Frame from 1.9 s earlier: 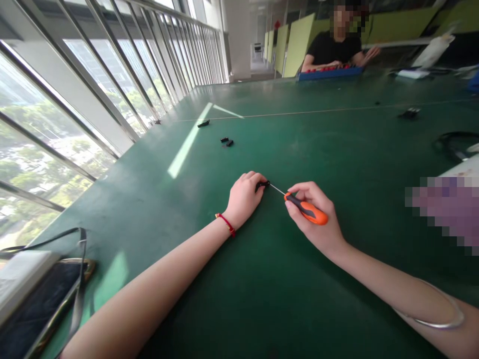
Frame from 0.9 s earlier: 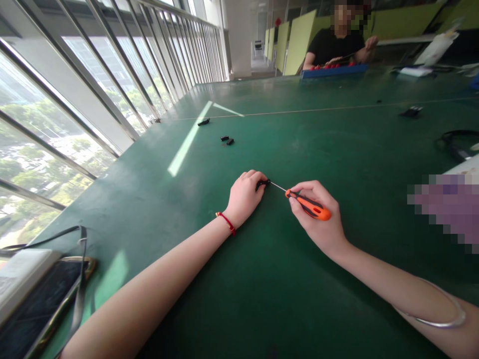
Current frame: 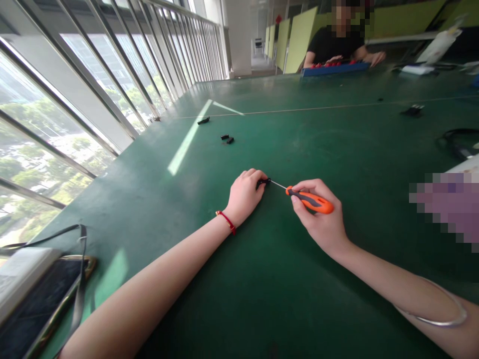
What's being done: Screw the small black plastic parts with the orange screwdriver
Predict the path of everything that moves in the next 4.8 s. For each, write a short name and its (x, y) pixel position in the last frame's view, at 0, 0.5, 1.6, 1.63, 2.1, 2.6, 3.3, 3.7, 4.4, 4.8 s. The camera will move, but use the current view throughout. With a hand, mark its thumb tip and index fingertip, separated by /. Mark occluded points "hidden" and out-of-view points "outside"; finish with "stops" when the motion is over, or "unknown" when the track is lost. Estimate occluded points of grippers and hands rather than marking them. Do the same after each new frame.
right hand: (292, 199)/(295, 194) (289, 202)/(290, 195) (288, 201)/(292, 196) (289, 201)/(293, 196) (289, 202)/(293, 196) (290, 201)/(293, 196) (296, 198)/(302, 188) (295, 197)/(302, 187) (291, 199)/(296, 196) (291, 199)/(296, 192)

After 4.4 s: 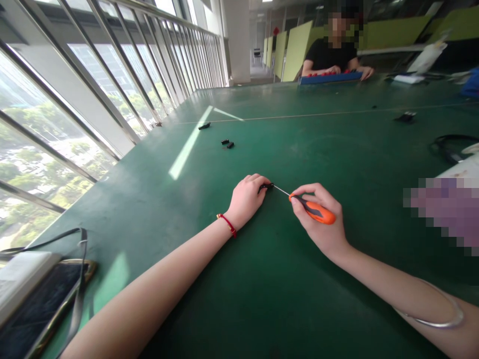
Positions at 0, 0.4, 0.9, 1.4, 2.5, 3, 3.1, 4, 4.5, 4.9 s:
right hand: (291, 202)/(295, 199) (291, 202)/(296, 195) (293, 201)/(298, 190) (293, 202)/(299, 187) (291, 202)/(293, 196) (291, 204)/(292, 200) (291, 204)/(292, 200) (292, 201)/(299, 191) stops

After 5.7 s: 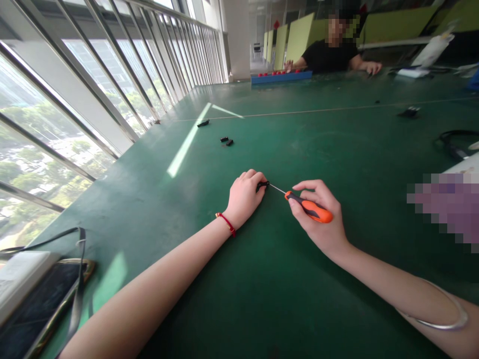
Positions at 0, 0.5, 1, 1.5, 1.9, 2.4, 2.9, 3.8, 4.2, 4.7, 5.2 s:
orange and black screwdriver: (307, 206) (305, 204) (308, 202) (307, 207) (305, 207) (309, 197) (305, 208) (309, 206) (309, 208) (310, 196) (310, 208)
right hand: (290, 201)/(295, 193) (289, 202)/(293, 192) (292, 201)/(298, 188) (288, 202)/(293, 195) (288, 202)/(292, 198) (293, 201)/(301, 186) (288, 204)/(290, 200) (292, 201)/(298, 188) (290, 201)/(294, 195) (295, 198)/(302, 187) (291, 201)/(295, 195)

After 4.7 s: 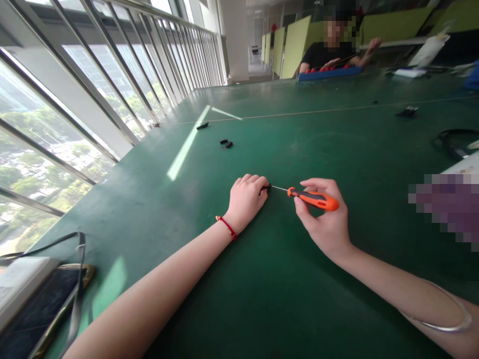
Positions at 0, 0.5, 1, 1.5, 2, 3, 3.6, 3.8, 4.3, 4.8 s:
orange and black screwdriver: (310, 197) (310, 209) (330, 200) (469, 193) (369, 194) (295, 191) (294, 192) (293, 192) (298, 189) (310, 195)
left hand: (264, 190)/(267, 190) (264, 190)/(267, 191) (264, 190)/(267, 190) (265, 189)/(268, 190) (268, 189)/(271, 190) (267, 192)/(278, 191) (274, 194)/(276, 195) (274, 194)/(276, 194) (267, 188)/(270, 188) (262, 187)/(264, 188)
right hand: (295, 200)/(302, 188) (291, 203)/(295, 197) (313, 189)/(310, 194) (456, 174)/(442, 184) (346, 184)/(344, 185) (289, 193)/(282, 190) (285, 195)/(281, 192) (286, 195)/(281, 191) (290, 190)/(284, 184) (294, 193)/(299, 194)

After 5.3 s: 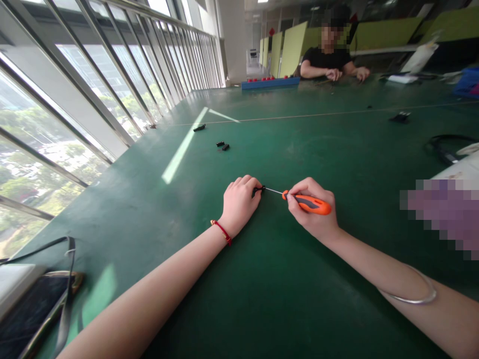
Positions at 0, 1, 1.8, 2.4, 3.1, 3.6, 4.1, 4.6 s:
orange and black screwdriver: (304, 201) (300, 201) (303, 207) (302, 198) (290, 197) stops
small black plastic part: (260, 188) (259, 188) (260, 189) (260, 188) (268, 195) (269, 196) (262, 192) (261, 192)
left hand: (258, 190)/(260, 191) (258, 191)/(260, 192) (258, 190)/(260, 192) (259, 190)/(261, 191) (269, 199)/(271, 198) (270, 200)/(271, 198) (264, 195)/(263, 196) (262, 195)/(262, 196)
right hand: (287, 198)/(293, 200) (284, 199)/(288, 189) (286, 199)/(285, 196) (287, 194)/(289, 191) (279, 200)/(274, 194) stops

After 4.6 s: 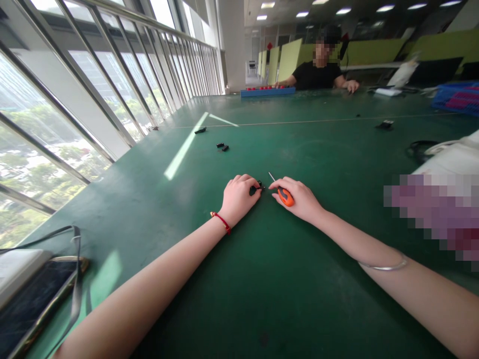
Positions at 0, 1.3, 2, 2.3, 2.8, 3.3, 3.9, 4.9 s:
orange and black screwdriver: (283, 192) (282, 195) (282, 195) (282, 196) (282, 196) (295, 191) stops
small black plastic part: (257, 187) (131, 197) (131, 197) (130, 197) (132, 197) (222, 187) (256, 185) (258, 186)
left hand: (259, 191)/(258, 192) (127, 198)/(121, 198) (128, 199)/(123, 199) (127, 200)/(123, 200) (130, 200)/(123, 200) (222, 191)/(220, 189) (257, 189)/(260, 187) (258, 189)/(261, 188)
right hand: (275, 196)/(270, 192) (275, 198)/(270, 195) (275, 198)/(270, 195) (275, 198)/(270, 195) (275, 198)/(270, 195) (278, 188)/(276, 192) (282, 188)/(284, 191) (281, 187)/(284, 191)

